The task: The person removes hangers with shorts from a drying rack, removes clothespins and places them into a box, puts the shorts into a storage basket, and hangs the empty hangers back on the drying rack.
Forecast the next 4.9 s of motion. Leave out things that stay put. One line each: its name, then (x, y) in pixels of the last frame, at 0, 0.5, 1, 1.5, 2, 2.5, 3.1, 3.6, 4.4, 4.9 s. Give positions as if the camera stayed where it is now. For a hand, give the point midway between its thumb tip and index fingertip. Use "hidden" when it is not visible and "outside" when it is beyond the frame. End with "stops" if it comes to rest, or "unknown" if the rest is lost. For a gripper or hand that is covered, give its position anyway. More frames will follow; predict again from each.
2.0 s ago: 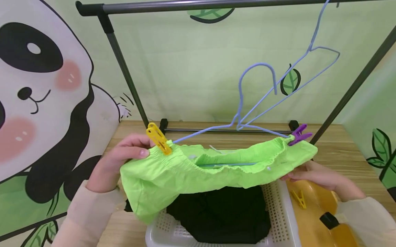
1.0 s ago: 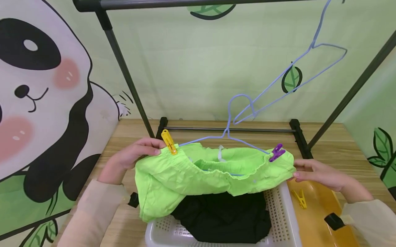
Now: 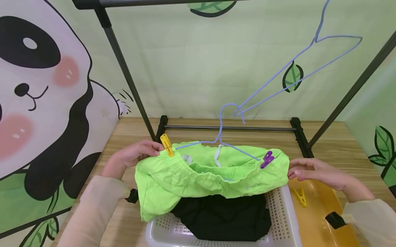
blue wire hanger: (219, 142) (216, 145) (211, 147) stops
purple clothespin: (267, 160) (264, 164) (257, 167) stops
right hand: (281, 166) (282, 165) (282, 167) (281, 161) (277, 156) (264, 155) (254, 155) (252, 161) stops

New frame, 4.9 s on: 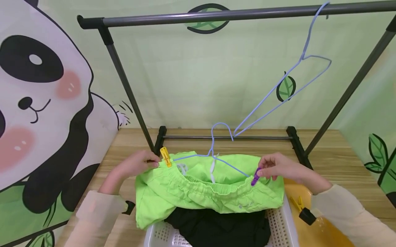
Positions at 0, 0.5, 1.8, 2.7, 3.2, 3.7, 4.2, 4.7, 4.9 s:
purple clothespin: (256, 177) (255, 174) (259, 165) (278, 165) (284, 168) (292, 179) (294, 194) (297, 209) (297, 214)
right hand: (252, 169) (251, 165) (256, 157) (274, 157) (279, 160) (284, 171) (286, 183) (287, 195) (287, 199)

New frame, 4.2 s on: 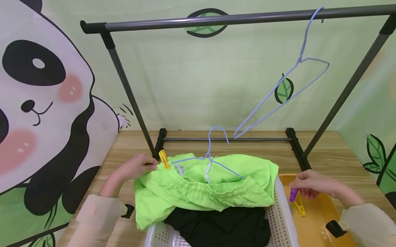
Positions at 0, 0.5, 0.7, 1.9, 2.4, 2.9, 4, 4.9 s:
purple clothespin: (293, 194) (297, 209) (297, 214) (300, 227) (299, 229) hidden (298, 228) (298, 228)
right hand: (285, 183) (286, 196) (287, 199) (287, 212) (286, 213) unknown

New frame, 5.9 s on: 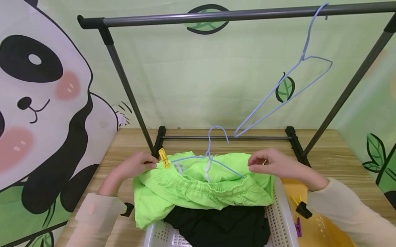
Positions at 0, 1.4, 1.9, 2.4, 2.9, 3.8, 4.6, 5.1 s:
right hand: (243, 165) (212, 156) (203, 152) (193, 148) (184, 143) (174, 143) (165, 150) (164, 151)

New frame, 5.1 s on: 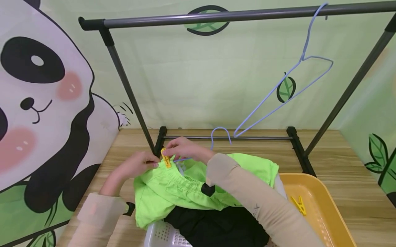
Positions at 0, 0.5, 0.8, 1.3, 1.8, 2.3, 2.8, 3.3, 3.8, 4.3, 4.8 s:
yellow clothespin: (166, 158) (166, 160) (167, 159) (169, 158) (169, 156) (169, 154) (176, 148) (179, 153) (187, 165) (200, 175) (221, 173)
right hand: (164, 151) (164, 150) (165, 149) (167, 148) (168, 146) (170, 143) (175, 139) (177, 144) (184, 153) (194, 162) (212, 160)

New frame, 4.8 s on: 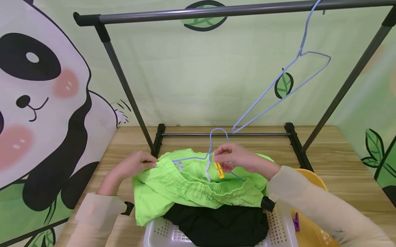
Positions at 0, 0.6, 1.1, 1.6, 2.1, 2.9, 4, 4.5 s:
yellow clothespin: (219, 169) (236, 166) (248, 165) (260, 164) (271, 166) (285, 174) (298, 203) (303, 213)
right hand: (211, 156) (226, 154) (237, 152) (248, 152) (258, 155) (270, 162) (281, 189) (284, 196)

